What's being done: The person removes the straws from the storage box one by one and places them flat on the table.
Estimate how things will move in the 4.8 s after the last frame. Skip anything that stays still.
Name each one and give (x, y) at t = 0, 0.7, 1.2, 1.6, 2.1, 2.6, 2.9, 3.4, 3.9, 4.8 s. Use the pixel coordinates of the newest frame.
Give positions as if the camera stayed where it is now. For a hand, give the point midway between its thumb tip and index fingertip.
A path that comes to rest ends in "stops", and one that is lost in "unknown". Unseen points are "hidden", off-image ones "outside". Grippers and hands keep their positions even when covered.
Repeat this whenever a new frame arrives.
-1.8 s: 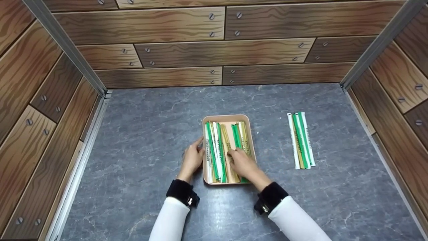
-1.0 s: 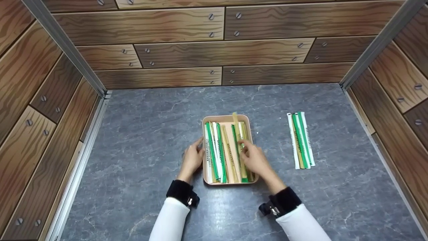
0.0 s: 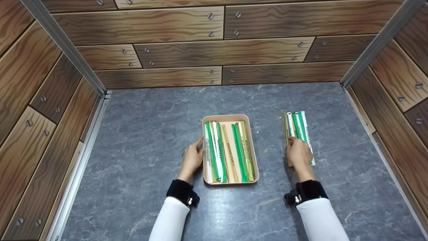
white wrapped straw: (215, 151) (215, 151) (215, 151) (215, 151) (215, 151) (213, 144) (213, 145) (196, 136) (151, 151) (148, 156)
left hand: (210, 145) (210, 145) (210, 145) (212, 142) (223, 149) (224, 156) (222, 158) (202, 149) (161, 156) (158, 160)
right hand: (292, 144) (294, 144) (277, 140) (262, 140) (256, 141) stops

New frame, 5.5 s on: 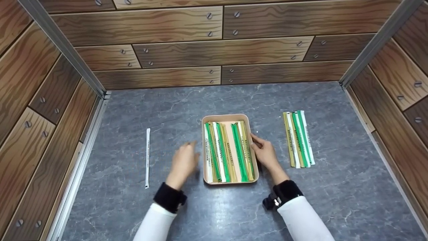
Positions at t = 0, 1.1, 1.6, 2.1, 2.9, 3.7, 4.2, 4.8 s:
green wrapped straw: (213, 151) (213, 147) (216, 147) (192, 149) (145, 154) (147, 155) (147, 145) (143, 150)
left hand: (205, 150) (223, 163) (223, 156) unknown

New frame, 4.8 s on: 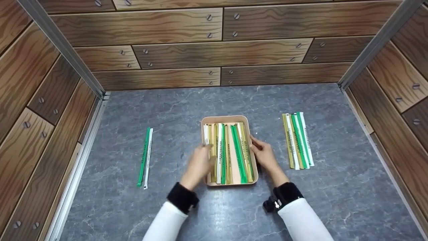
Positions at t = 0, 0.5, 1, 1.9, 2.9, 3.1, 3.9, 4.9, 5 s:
white wrapped straw: (219, 153) (220, 147) (220, 148) (213, 140) (155, 156) stops
left hand: (219, 152) (228, 159) (227, 158) (216, 148) (161, 158) (159, 158) (191, 151) (233, 161) (232, 160)

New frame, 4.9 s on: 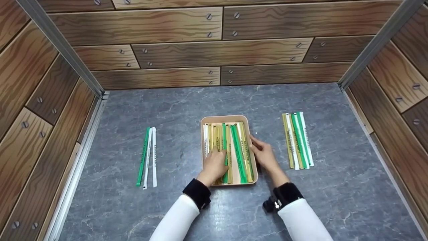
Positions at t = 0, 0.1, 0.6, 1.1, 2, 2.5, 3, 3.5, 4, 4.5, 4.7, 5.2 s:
green wrapped straw: (225, 153) (225, 152) (220, 148) (218, 143) (189, 137) (156, 147) (150, 156) stops
left hand: (233, 161) (232, 160) (225, 159) (222, 156) (194, 151) (163, 158) (157, 163) (161, 161) (206, 157) (228, 160) (227, 158) (225, 157)

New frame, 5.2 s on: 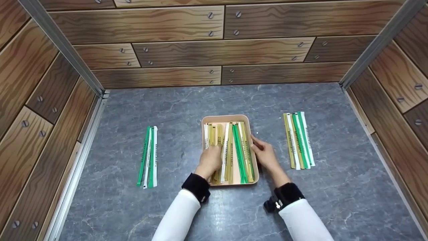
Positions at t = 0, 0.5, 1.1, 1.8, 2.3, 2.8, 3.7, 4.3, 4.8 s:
yellow wrapped straw: (220, 146) (220, 147) (207, 130) (146, 142) (138, 155) stops
left hand: (226, 157) (223, 155) (210, 139) (153, 147) (144, 159) (150, 158) (208, 147) (227, 153) (225, 155)

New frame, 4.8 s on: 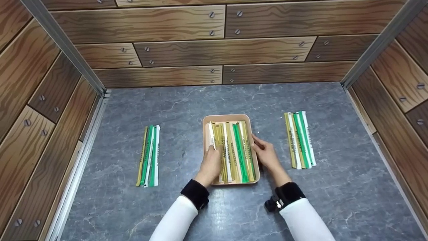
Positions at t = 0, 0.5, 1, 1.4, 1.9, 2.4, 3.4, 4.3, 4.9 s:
white wrapped straw: (212, 145) (215, 147) (216, 146) (207, 134) (176, 141) (150, 146) (149, 155) stops
left hand: (226, 155) (225, 159) (221, 156) (211, 149) (180, 151) (156, 154) (183, 151) (224, 155) (222, 155)

